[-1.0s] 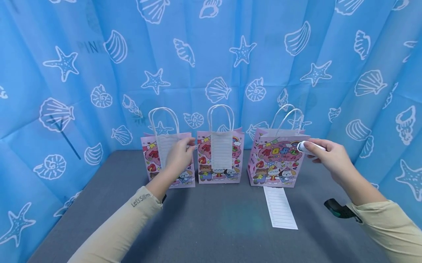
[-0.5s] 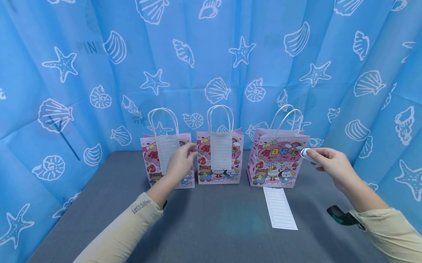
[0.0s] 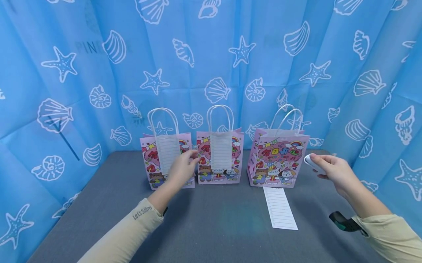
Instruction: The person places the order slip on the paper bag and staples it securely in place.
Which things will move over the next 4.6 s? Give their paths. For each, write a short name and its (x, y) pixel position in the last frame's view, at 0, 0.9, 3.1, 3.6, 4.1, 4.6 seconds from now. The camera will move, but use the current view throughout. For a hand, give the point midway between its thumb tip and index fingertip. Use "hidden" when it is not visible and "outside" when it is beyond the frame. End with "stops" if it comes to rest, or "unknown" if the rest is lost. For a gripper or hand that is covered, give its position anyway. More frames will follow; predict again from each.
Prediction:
small white stapler: (315, 163) (314, 178) (318, 197) stops
left hand: (203, 155) (209, 168) (229, 191) (240, 195) (253, 199) (262, 200)
right hand: (316, 157) (321, 172) (318, 181) (292, 194) (287, 196) (285, 197)

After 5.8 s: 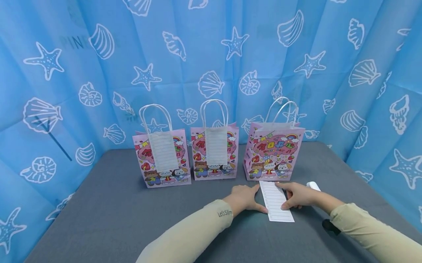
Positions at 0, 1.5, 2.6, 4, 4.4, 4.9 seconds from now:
white lined order slip: (276, 201) (274, 192) (281, 167) (276, 149) stops
left hand: (267, 198) (270, 192) (274, 165) (273, 131) stops
right hand: (281, 196) (290, 178) (295, 154) (295, 134) (295, 127) (295, 126)

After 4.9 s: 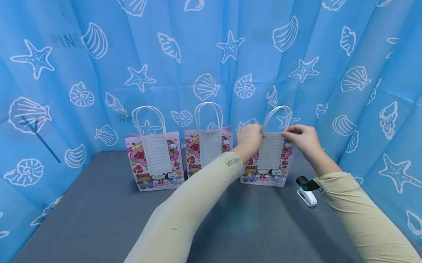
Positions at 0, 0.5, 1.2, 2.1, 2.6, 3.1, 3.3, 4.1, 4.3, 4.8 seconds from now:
small white stapler: (307, 197) (307, 197) (307, 197) (306, 196) (310, 184) (310, 171) (311, 169) (313, 155) (311, 156) (308, 147)
right hand: (289, 130) (311, 151) (314, 185) (309, 197) (312, 186) (310, 172) (312, 167) (316, 151) (317, 150) (309, 144)

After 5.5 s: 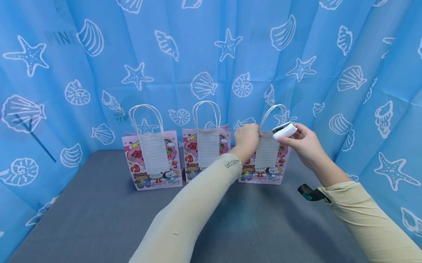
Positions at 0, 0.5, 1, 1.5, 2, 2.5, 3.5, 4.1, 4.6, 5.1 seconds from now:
small white stapler: (284, 131) (275, 128) (270, 131) (271, 130) (271, 130) (270, 130) (316, 139) (314, 160) (311, 173) (303, 184)
left hand: (265, 135) (265, 135) (266, 135) (266, 135) (266, 135) (266, 135) (253, 134) (229, 152) (214, 160) (197, 165)
right hand: (285, 131) (276, 130) (270, 134) (270, 135) (270, 135) (271, 133) (312, 135) (319, 154) (319, 166) (308, 178)

